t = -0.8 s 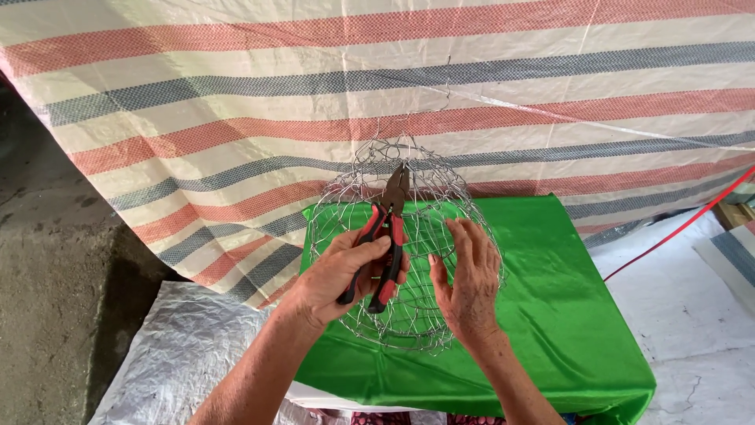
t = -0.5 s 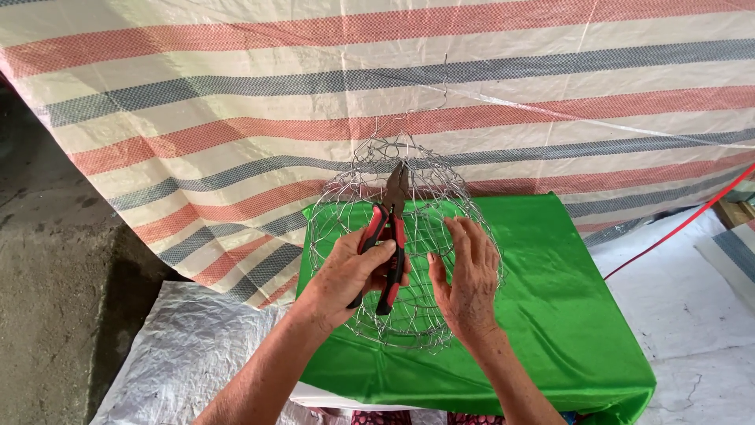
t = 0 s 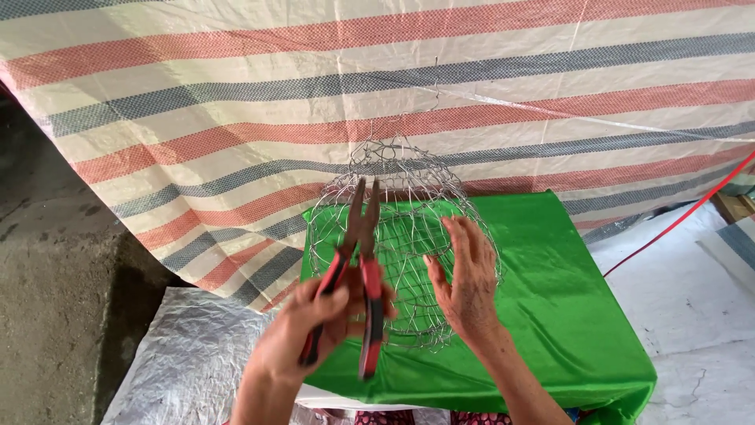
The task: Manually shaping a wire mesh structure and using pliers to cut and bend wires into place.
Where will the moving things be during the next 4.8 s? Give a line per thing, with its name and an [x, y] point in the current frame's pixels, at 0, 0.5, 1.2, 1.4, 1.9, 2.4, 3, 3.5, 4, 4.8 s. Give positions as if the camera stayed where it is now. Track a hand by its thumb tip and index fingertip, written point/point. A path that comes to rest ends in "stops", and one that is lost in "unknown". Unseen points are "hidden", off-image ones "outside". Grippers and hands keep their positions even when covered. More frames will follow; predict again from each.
left hand: [346, 299]/[379, 277] outside outside outside [411, 402]/[429, 382] [380, 336]/[413, 332] [384, 318]/[415, 313] [394, 308]/[419, 312] [388, 301]/[400, 324] [363, 254]/[361, 232]
right hand: [427, 257]/[445, 220] outside/[403, 423] outside outside [446, 377]/[434, 370] [444, 316]/[425, 323] [445, 313]/[431, 313] [442, 310]/[425, 305] [426, 310]/[420, 332] [415, 321]/[411, 336]

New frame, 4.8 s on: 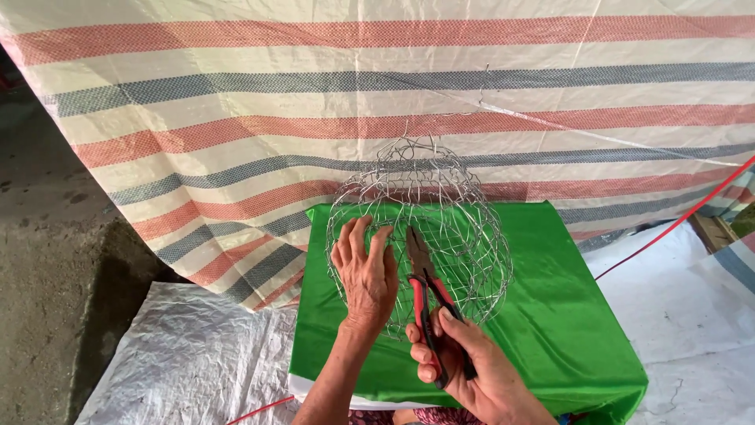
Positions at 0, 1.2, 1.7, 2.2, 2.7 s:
left hand: [388, 251]/[389, 229] [417, 241]/[418, 222] [412, 244]/[416, 224] [416, 232]/[412, 214] [413, 227]/[418, 214]
right hand: [445, 316]/[440, 330] [468, 316]/[455, 320] [461, 309]/[450, 312] [473, 306]/[465, 310] [480, 285]/[473, 297]

